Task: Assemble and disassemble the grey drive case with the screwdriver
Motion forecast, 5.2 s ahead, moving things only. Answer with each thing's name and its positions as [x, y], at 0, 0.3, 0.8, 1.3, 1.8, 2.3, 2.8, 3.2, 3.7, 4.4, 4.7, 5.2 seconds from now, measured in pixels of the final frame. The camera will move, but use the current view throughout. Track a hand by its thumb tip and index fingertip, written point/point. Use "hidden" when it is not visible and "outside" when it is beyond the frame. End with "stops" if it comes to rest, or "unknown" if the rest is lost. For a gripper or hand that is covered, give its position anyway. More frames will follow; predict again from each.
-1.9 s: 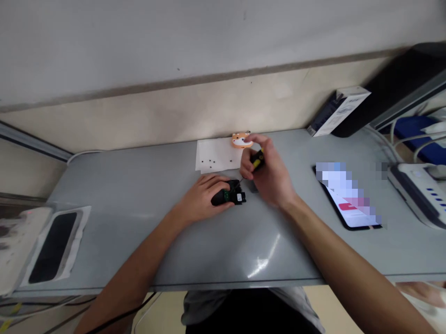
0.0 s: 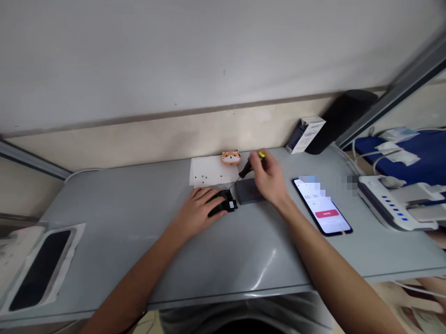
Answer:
black and yellow screwdriver: [245, 171] [242, 165] [239, 170] [233, 174] [227, 181] [226, 183] [225, 184] [222, 183] [211, 186] [223, 180] stops
tiny black screw: [221, 176] [223, 177] [211, 184] [208, 188] [202, 196] hidden hidden hidden hidden hidden hidden hidden
left hand: [224, 210]/[226, 202] [215, 202]/[220, 197] [207, 190]/[208, 184] [207, 191]/[208, 192] [207, 193]/[207, 191] [204, 193]/[207, 198] stops
right hand: [249, 152]/[248, 164] [247, 153]/[246, 160] [250, 152]/[246, 164] [244, 156]/[239, 168] [233, 168]/[233, 173] [229, 171]/[231, 175] [229, 169]/[231, 175] [223, 169]/[227, 174] [200, 170]/[214, 175] [224, 155]/[225, 167] [219, 159]/[226, 169] [218, 160]/[228, 168]

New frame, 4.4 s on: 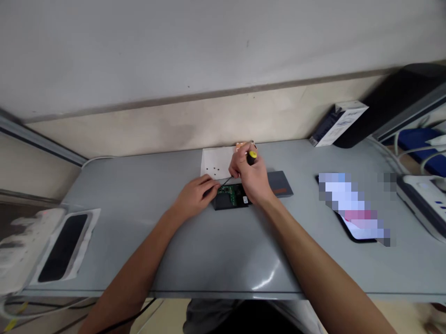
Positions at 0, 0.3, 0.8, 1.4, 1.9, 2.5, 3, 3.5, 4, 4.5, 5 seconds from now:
black and yellow screwdriver: [238, 170] [235, 171] [238, 172] [229, 168] [230, 165] [286, 184] [257, 199] [274, 157] [245, 166] [253, 166] [250, 175]
grey drive case cover: [275, 185] [275, 185] [275, 185] [275, 185] [275, 185] [267, 187] [235, 197] [241, 195] [238, 191] [233, 185] [235, 185]
left hand: [218, 184]/[221, 188] [219, 185]/[221, 188] [218, 184]/[221, 188] [218, 186]/[219, 191] [218, 193]/[220, 192] [216, 209]/[221, 181] [225, 212]/[228, 182] [229, 212]/[229, 186] [218, 189]/[222, 190] [206, 185]/[213, 181] [216, 195]/[219, 185]
right hand: [242, 140]/[241, 155] [237, 145]/[242, 158] [235, 146]/[244, 156] [245, 143]/[231, 153] [226, 137]/[229, 150] [267, 197]/[253, 180] [243, 211]/[233, 191] [299, 133]/[277, 153] [252, 155]/[248, 165] [273, 145]/[263, 161] [265, 149]/[258, 167]

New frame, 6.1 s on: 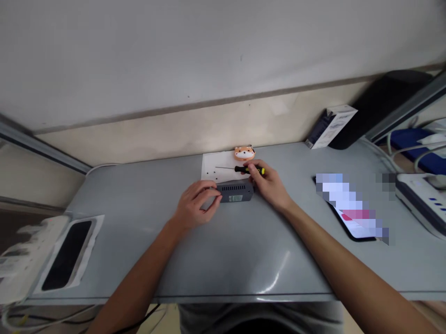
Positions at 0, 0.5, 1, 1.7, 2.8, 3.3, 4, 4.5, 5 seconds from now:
black and yellow screwdriver: [241, 170] [251, 168] [278, 175] [277, 175] [243, 176] [262, 163] [268, 165] [274, 166] [260, 174]
left hand: [217, 194]/[219, 197] [214, 194]/[218, 196] [246, 193]/[245, 187] [243, 192]/[249, 191] [223, 202]/[233, 189] [224, 186]/[226, 183] [230, 215]/[234, 183] [228, 189]/[229, 192] [213, 179]/[219, 182]
right hand: [246, 164]/[242, 169] [261, 156]/[255, 165] [291, 160]/[290, 165] [289, 157]/[290, 164] [248, 167]/[244, 174] [273, 152]/[268, 161] [278, 154]/[276, 162] [289, 153]/[292, 162] [275, 160]/[273, 171]

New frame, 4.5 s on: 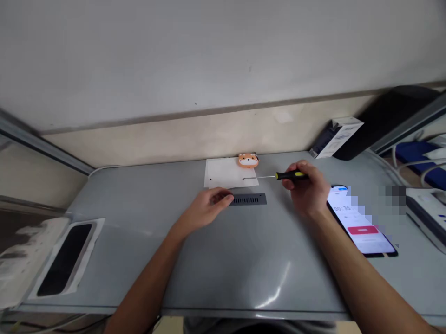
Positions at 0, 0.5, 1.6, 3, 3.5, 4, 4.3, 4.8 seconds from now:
black and yellow screwdriver: [279, 175] [265, 183] [241, 178] [281, 178] [279, 180] [291, 173] [298, 181] [297, 205]
left hand: [233, 196]/[232, 200] [218, 186]/[223, 189] [188, 179]/[200, 177] [237, 200]/[247, 190] [243, 201]/[251, 188] [234, 202]/[243, 190] [225, 197]/[227, 193] [233, 194]/[233, 192]
right hand: [296, 163]/[298, 172] [282, 170]/[279, 181] [247, 171]/[244, 178] [296, 158]/[292, 169] [293, 160]/[290, 171] [306, 156]/[306, 166] [320, 151]/[316, 169] [305, 176]/[300, 201]

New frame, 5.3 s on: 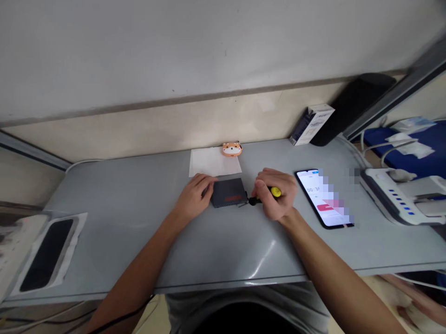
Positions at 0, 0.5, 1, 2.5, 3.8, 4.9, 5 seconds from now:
black and yellow screwdriver: [255, 199] [237, 206] [242, 201] [267, 187] [260, 175] [246, 203] [248, 201]
grey drive case cover: [229, 192] [227, 193] [227, 191] [229, 191] [221, 203] [212, 207] [212, 208]
left hand: [211, 183]/[218, 183] [208, 184]/[218, 185] [207, 184]/[216, 187] [237, 205]/[237, 206] [210, 191]/[218, 187] [208, 188]/[216, 193] [215, 192]/[220, 195]
right hand: [254, 180]/[258, 202] [239, 192]/[241, 211] [247, 183]/[242, 205] [277, 161]/[267, 182] [275, 154]/[262, 172] [245, 176]/[245, 200] [249, 173]/[248, 197]

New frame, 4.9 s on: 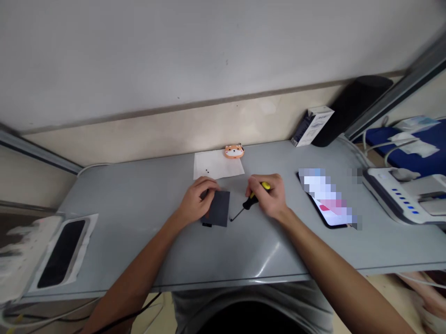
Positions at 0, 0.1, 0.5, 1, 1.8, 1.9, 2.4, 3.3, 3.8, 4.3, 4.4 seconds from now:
black and yellow screwdriver: [249, 203] [251, 201] [261, 182] [260, 178] [257, 205] [258, 202] [262, 191] [267, 187] [270, 186] [287, 179] [280, 182]
grey drive case cover: [216, 208] [217, 209] [215, 208] [214, 205] [226, 200] [225, 201] [236, 198] [264, 190] stops
green circuit board: hidden hidden hidden hidden hidden hidden hidden [234, 198] [237, 197] [241, 210] [246, 218]
left hand: [212, 189]/[220, 194] [219, 193]/[224, 196] [220, 190]/[220, 194] [202, 175]/[202, 171] [223, 216]/[224, 188] [220, 216]/[222, 190] [235, 215]/[227, 191] [228, 213]/[229, 188] [239, 205]/[242, 185] [245, 221]/[246, 196] [250, 228]/[251, 204]
right hand: [247, 177]/[248, 200] [252, 174]/[251, 197] [273, 159]/[264, 176] [274, 155]/[264, 170] [246, 182]/[260, 203] [250, 179]/[262, 201] [275, 175]/[260, 195] [274, 164]/[269, 186] [288, 159]/[274, 183] [309, 156]/[291, 176] [293, 159]/[282, 180]

